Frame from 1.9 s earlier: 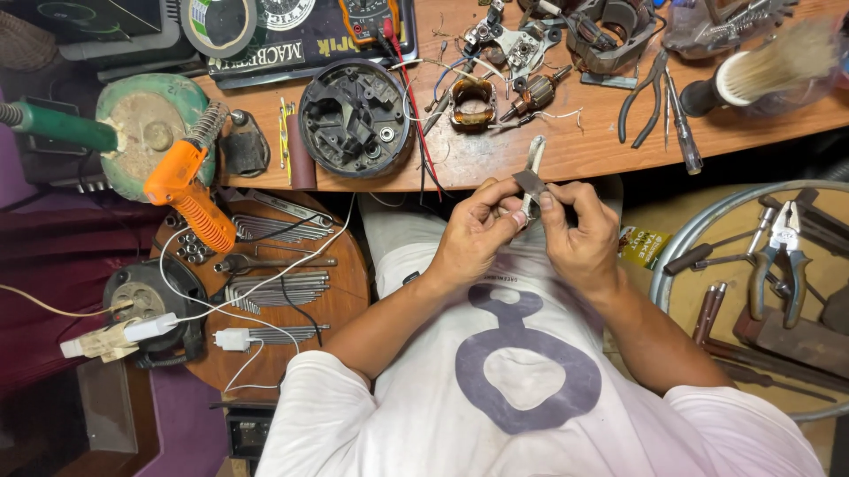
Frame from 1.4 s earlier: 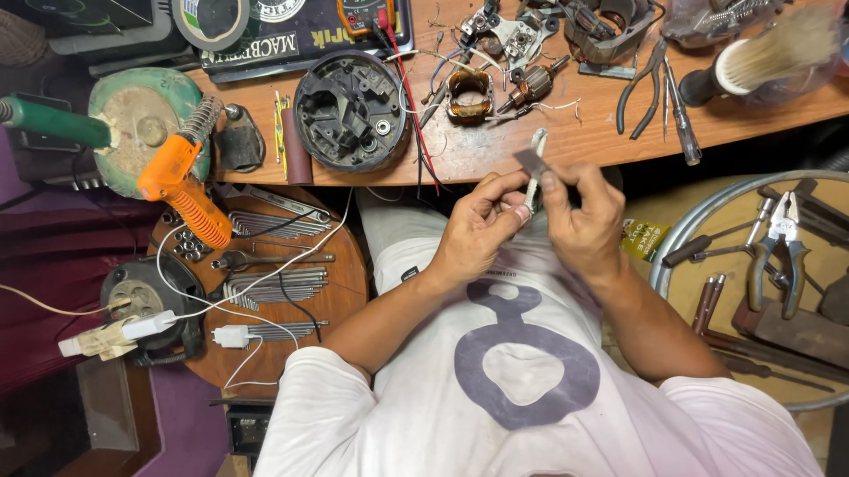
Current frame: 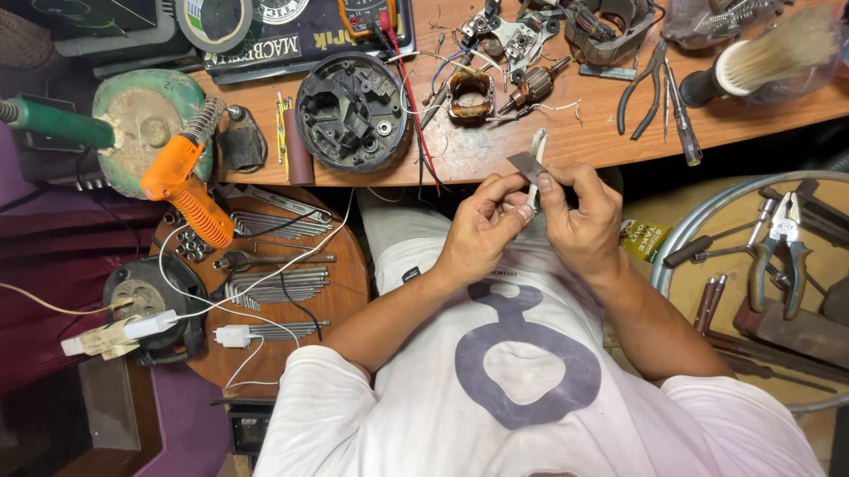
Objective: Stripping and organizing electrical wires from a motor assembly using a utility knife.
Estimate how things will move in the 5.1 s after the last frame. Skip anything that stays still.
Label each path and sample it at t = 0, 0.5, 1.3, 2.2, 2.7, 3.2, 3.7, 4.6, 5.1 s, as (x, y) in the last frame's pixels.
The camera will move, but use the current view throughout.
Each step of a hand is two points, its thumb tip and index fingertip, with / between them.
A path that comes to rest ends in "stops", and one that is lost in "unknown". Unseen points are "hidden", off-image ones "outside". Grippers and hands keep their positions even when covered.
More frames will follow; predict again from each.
red utility knife: (535, 172) (527, 191) (574, 199) (568, 205) (579, 200) (575, 192) (567, 223) (544, 176) (545, 162)
white cable with colored wires: (533, 188) (525, 193) (521, 193) (536, 198) (526, 192) (516, 171) (516, 178) (496, 165) (504, 179)
left hand: (526, 208)/(532, 184) (522, 208)/(527, 182) (524, 219)/(522, 168) (525, 212)/(536, 173) (516, 203)/(521, 203) (486, 171)/(480, 167) (508, 163)/(516, 173) (489, 171)/(475, 171) (491, 173)/(497, 164)
right hand: (548, 175)/(548, 176) (538, 192)/(541, 191) (543, 189)/(540, 192) (540, 198)/(540, 204) (550, 191)/(558, 174) (550, 186)/(549, 186) (531, 212)/(527, 202) (530, 187)/(537, 183) (551, 162)/(545, 156)

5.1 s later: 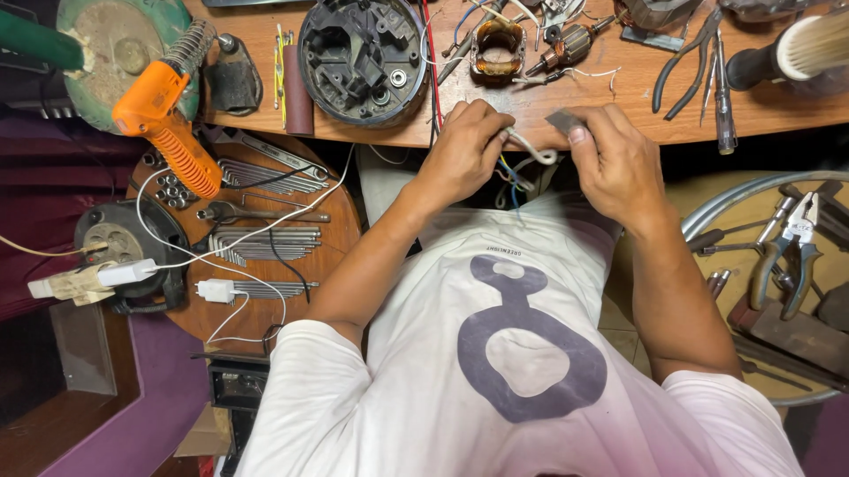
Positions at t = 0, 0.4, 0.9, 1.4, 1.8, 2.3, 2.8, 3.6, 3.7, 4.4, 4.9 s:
red utility knife: (570, 127) (585, 158) (588, 165) (638, 198) (639, 205) (644, 214) (640, 222) (588, 149) (591, 178) (604, 171) (595, 174)
white cable with colored wires: (520, 143) (519, 147) (523, 144) (521, 142) (520, 138) (525, 144) (525, 145) (525, 169) (537, 168) (549, 175) (544, 176)
left hand: (507, 135)/(515, 125) (505, 134)/(505, 129) (507, 132)/(505, 127) (507, 132)/(505, 129) (508, 131)/(506, 128) (508, 131)/(505, 128) (507, 132)/(504, 130) (524, 159)/(529, 155) (535, 165)/(538, 156) (547, 166)/(554, 166) (543, 176)/(548, 164)
right hand: (577, 127)/(570, 120) (548, 143)/(541, 129) (542, 146)/(527, 129) (542, 147)/(527, 129) (544, 151)/(531, 132) (552, 157)/(537, 137) (550, 166)/(536, 137) (555, 150)/(563, 135) (556, 160)/(562, 147) (562, 168)/(565, 178) (560, 163)/(557, 174)

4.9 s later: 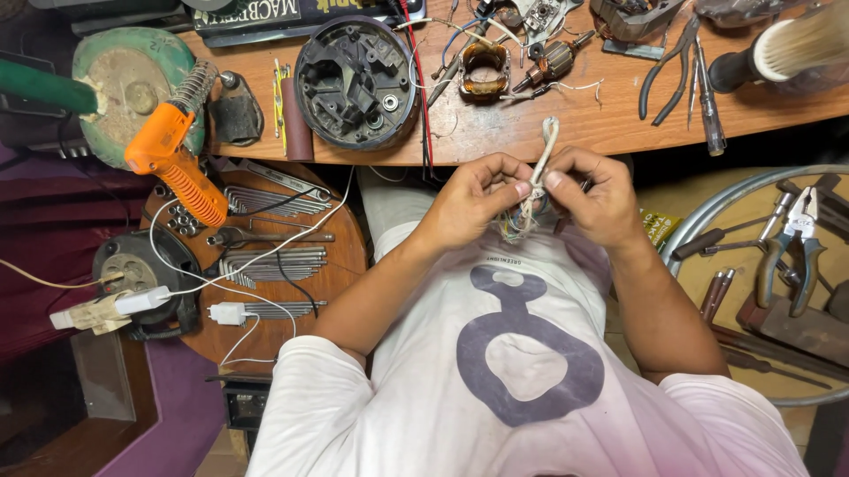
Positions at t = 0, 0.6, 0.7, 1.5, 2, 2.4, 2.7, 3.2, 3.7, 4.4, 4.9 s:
red utility knife: (581, 186) (579, 131) (578, 130) (568, 129) stops
white cable with colored wires: (533, 189) (501, 204) (508, 203) (535, 205) (544, 210) (542, 211) (539, 205) (535, 198) (543, 206) (538, 195) (529, 192)
left hand: (532, 189)/(537, 178) (498, 204)/(510, 194) (506, 205)/(522, 191) (536, 216)/(534, 193) (536, 216)/(544, 201) (532, 220)/(540, 203) (527, 209)/(540, 205) (529, 200)/(541, 196) (537, 202)/(542, 206) (531, 187)/(527, 167) (513, 176)/(508, 164)
right hand: (548, 176)/(546, 186) (508, 146)/(518, 122) (511, 139)/(515, 122) (547, 191)/(549, 204) (569, 190)/(555, 200) (565, 188)/(561, 189) (551, 198)/(552, 195) (567, 200)/(576, 190) (555, 194)/(581, 185) (546, 210)/(552, 203) (552, 219)/(560, 178)

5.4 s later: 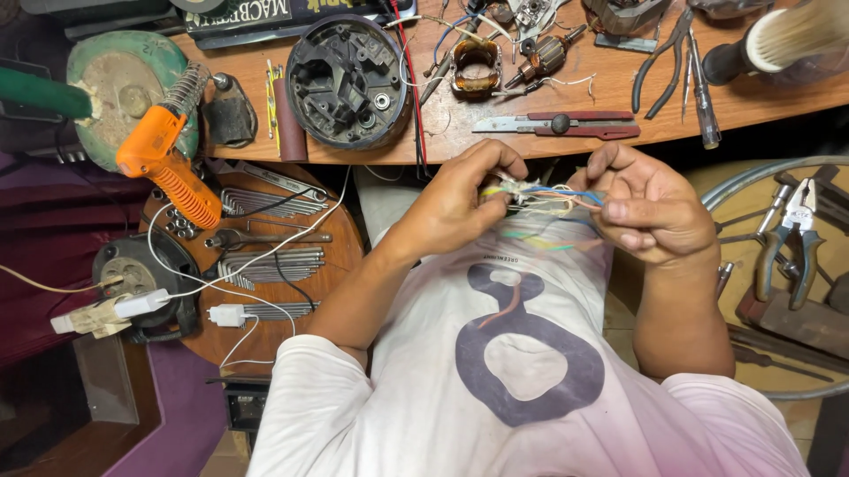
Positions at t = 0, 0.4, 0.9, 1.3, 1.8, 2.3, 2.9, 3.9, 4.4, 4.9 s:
white cable with colored wires: (533, 196) (562, 170) (555, 171) (554, 177) (537, 171) (538, 177) (542, 186) (534, 186) stops
left hand: (493, 199)/(519, 178) (524, 215)/(521, 138) (532, 161)/(537, 153) (533, 175)/(549, 162) (510, 173)/(526, 163) (507, 183)/(524, 175) (528, 181)/(539, 178) (523, 195)/(524, 196) (520, 203)/(526, 203) (511, 192)/(509, 185)
right hand: (609, 210)/(594, 175) (629, 212)/(621, 178) (563, 197)/(569, 180) (547, 188)/(569, 189) (665, 131)/(671, 122) (635, 147)/(633, 144) (566, 162)/(589, 150) (544, 163)/(543, 178) (538, 185)/(542, 189) (547, 188)/(552, 168)

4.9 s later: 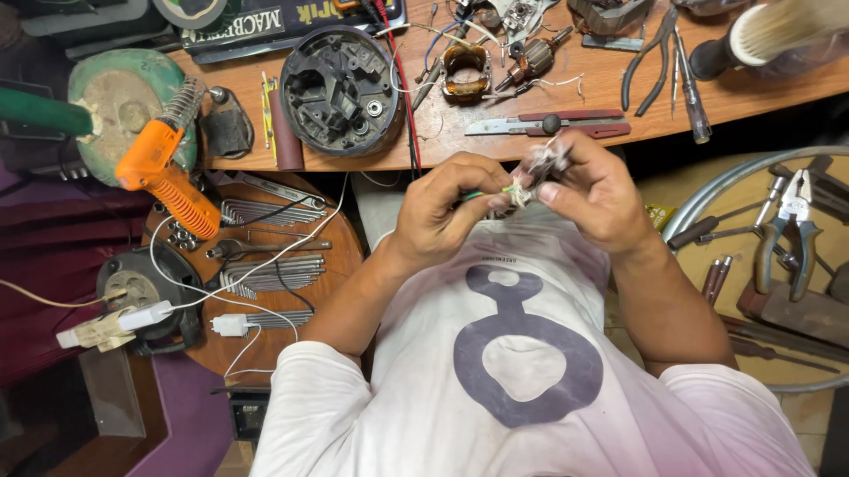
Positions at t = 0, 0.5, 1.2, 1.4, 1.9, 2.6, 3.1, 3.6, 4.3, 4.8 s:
white cable with colored wires: (524, 187) (528, 186) (532, 171) (532, 172) (525, 164) (508, 159) (520, 175) (528, 185) (514, 174) (522, 172)
left hand: (503, 197)/(501, 190) (508, 197)/(512, 206) (517, 183)/(525, 193) (512, 187)/(523, 199) (515, 176)/(527, 186) (494, 168)/(502, 186) (488, 165)/(502, 175) (507, 181)/(515, 170) (497, 163)/(491, 176) (509, 174)/(512, 185)
right hand: (539, 192)/(543, 172) (542, 170)/(547, 146) (561, 149)/(562, 149) (568, 133)/(564, 130) (538, 172)/(537, 172) (573, 160)/(615, 148) (563, 187)/(558, 186) (547, 210)/(550, 195) (573, 198)/(571, 173) (538, 181)/(540, 174)

